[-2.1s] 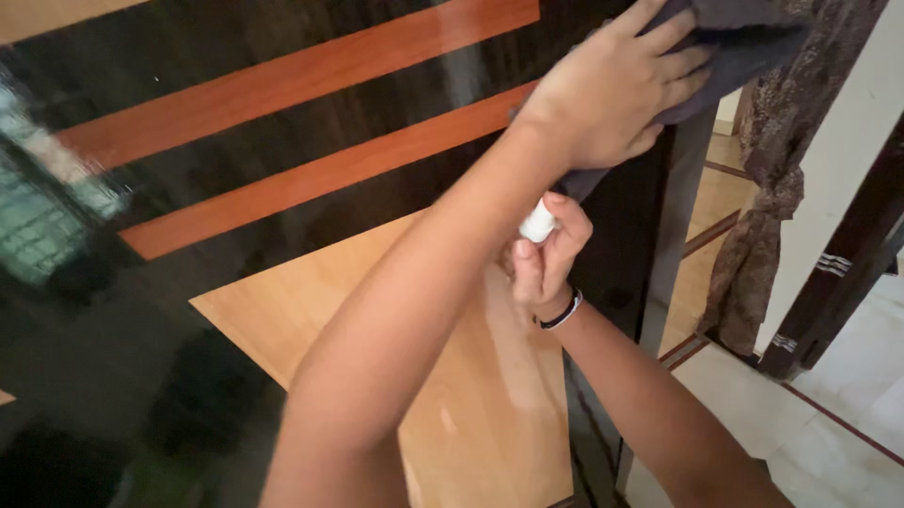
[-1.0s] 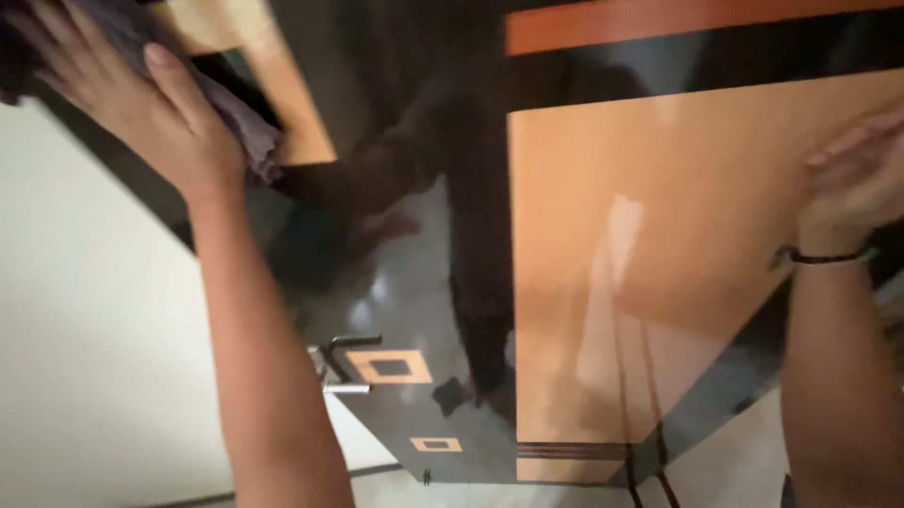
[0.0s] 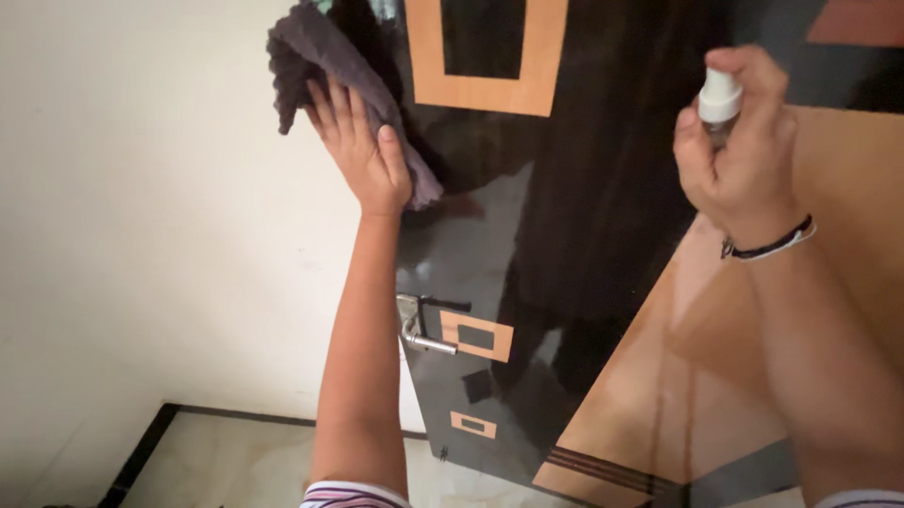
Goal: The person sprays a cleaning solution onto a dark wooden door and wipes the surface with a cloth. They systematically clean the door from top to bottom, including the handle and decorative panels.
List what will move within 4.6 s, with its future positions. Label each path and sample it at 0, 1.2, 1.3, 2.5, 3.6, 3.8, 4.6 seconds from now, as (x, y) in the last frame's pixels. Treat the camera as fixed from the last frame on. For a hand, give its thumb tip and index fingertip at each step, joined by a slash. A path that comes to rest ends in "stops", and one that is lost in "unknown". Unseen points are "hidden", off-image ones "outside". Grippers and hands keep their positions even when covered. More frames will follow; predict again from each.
dark grey-purple cloth: (346, 85) (349, 89) (355, 98) outside (415, 10) (438, 14) (511, 26)
small clear spray bottle with white nozzle: (719, 116) outside outside outside outside outside hidden
left hand: (384, 125)/(354, 78) (379, 131)/(345, 80) (389, 136)/(353, 88) outside (489, 34)/outside unknown
right hand: (693, 103)/(727, 63) outside outside outside outside outside (900, 301)/(860, 311)

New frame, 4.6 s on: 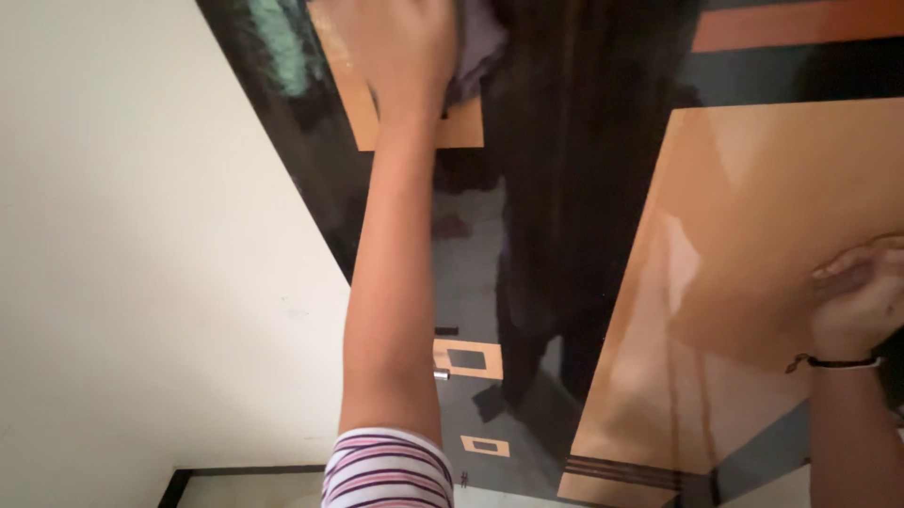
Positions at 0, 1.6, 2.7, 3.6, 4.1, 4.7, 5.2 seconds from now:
dark grey-purple cloth: (473, 42) (618, 166) hidden hidden hidden (406, 111) (384, 105)
small clear spray bottle with white nozzle: hidden hidden (893, 266) (765, 268) (817, 265) outside outside
left hand: outside/(409, 14) (648, 69)/(637, 28) unknown
right hand: (887, 260)/(850, 274) (873, 245)/(886, 236) (871, 261)/outside (759, 266)/(751, 255) (804, 270)/(828, 240) outside outside

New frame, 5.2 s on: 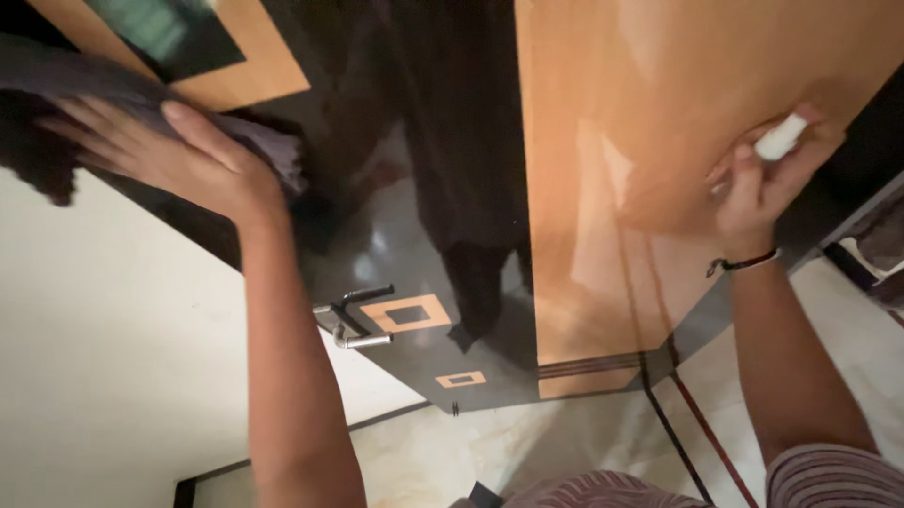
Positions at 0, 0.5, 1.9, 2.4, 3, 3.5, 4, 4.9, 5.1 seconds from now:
dark grey-purple cloth: (127, 102) (437, 15) (420, 105) (220, 219) (279, 253) (290, 247) (268, 253) (236, 267) (235, 269)
small clear spray bottle with white nozzle: (770, 147) (718, 180) (737, 163) (638, 204) (436, 251) (462, 242) (622, 202) (794, 175) (787, 177)
left hand: (171, 110)/(80, 96) (523, 42)/outside (367, 55)/(313, 11) (283, 226)/(223, 216) (322, 258)/(256, 247) (330, 254)/(267, 242) (312, 254)/(254, 255) (288, 266)/(238, 265) (287, 263)/(237, 266)
right hand: (748, 145)/(793, 119) (696, 181)/(738, 152) (718, 163)/(753, 136) (603, 207)/(643, 158) (413, 247)/(405, 205) (438, 233)/(441, 199) (594, 196)/(626, 163) (767, 166)/(820, 134) (765, 165)/(815, 140)

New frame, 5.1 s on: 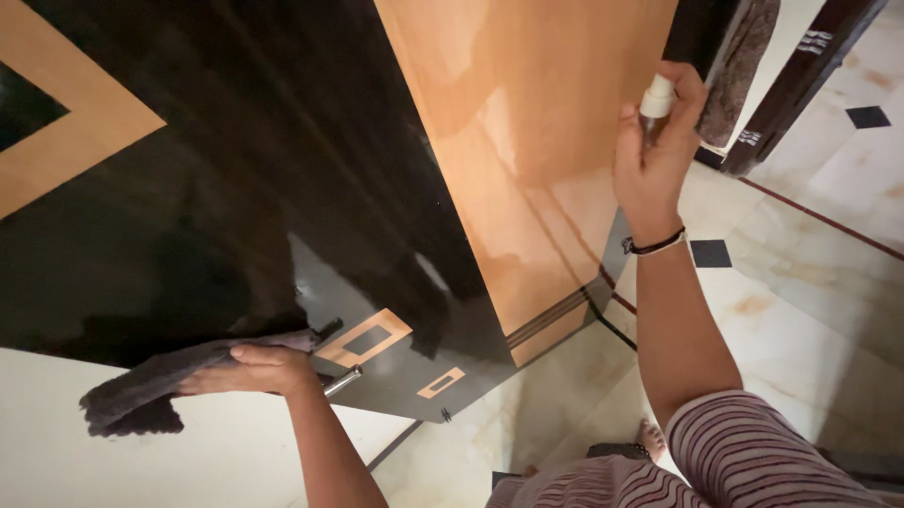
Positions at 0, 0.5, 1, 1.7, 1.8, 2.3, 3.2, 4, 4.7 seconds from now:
dark grey-purple cloth: (179, 373) (214, 317) (440, 122) (240, 166) (115, 225) (210, 378) (147, 135) outside (300, 175)
small clear spray bottle with white nozzle: (653, 111) (600, 149) (560, 177) (581, 162) (588, 161) (609, 151) (570, 169) (629, 178) (610, 173)
left hand: (232, 345)/(180, 369) (270, 292)/(206, 314) (490, 163)/(457, 132) (313, 173)/(248, 146) (209, 211)/(117, 208) (243, 353)/(199, 379) (264, 144)/(165, 129) (605, 38)/(603, 16) (358, 189)/(304, 168)
right hand: (632, 106)/(662, 73) (573, 152)/(601, 111) (535, 186)/(549, 148) (554, 173)/(574, 140) (562, 169)/(582, 138) (585, 165)/(606, 130) (548, 180)/(566, 145) (609, 189)/(618, 152) (590, 184)/(598, 145)

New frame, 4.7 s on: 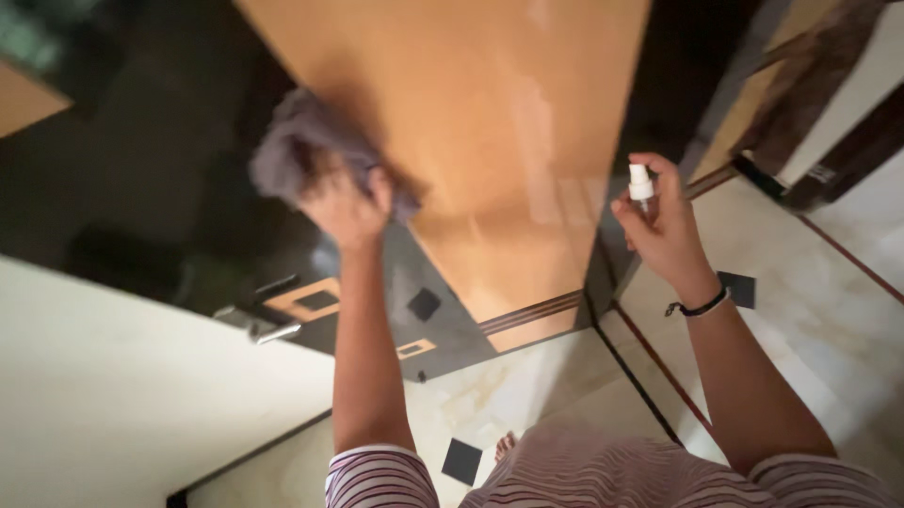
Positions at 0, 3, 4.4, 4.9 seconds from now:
dark grey-purple cloth: (318, 148) (323, 98) outside (343, 26)
small clear spray bottle with white nozzle: (643, 195) (633, 213) (584, 241) (654, 205)
left hand: (375, 171)/(322, 142) (227, 58)/(161, 35) outside unknown
right hand: (618, 204)/(635, 162) (610, 224)/(627, 180) (564, 252)/(575, 206) (626, 215)/(654, 163)

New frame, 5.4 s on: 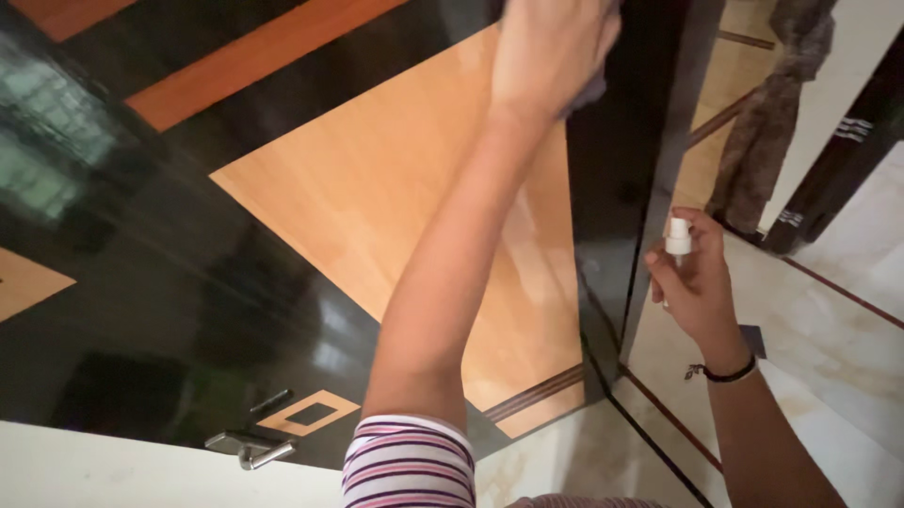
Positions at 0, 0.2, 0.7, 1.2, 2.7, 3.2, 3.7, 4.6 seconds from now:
dark grey-purple cloth: (593, 78) (674, 76) (579, 90) (180, 211) (633, 122) (631, 193) (465, 223) (282, 384)
small clear spray bottle with white nozzle: (677, 251) (691, 252) (678, 284) (595, 298) (706, 287) (733, 290) (679, 300) (579, 311)
left hand: (617, 55)/outside (625, 161)/(659, 110) (565, 148)/(565, 102) (261, 208)/(190, 201) (636, 174)/(633, 142) (607, 234)/(614, 208) (490, 252)/(473, 224) (320, 362)/(288, 377)
right hand: (651, 255)/(675, 213) (666, 260)/(691, 219) (658, 292)/(674, 252) (578, 308)/(588, 263) (686, 291)/(704, 253) (711, 289)/(730, 255) (660, 304)/(671, 265) (566, 322)/(566, 278)

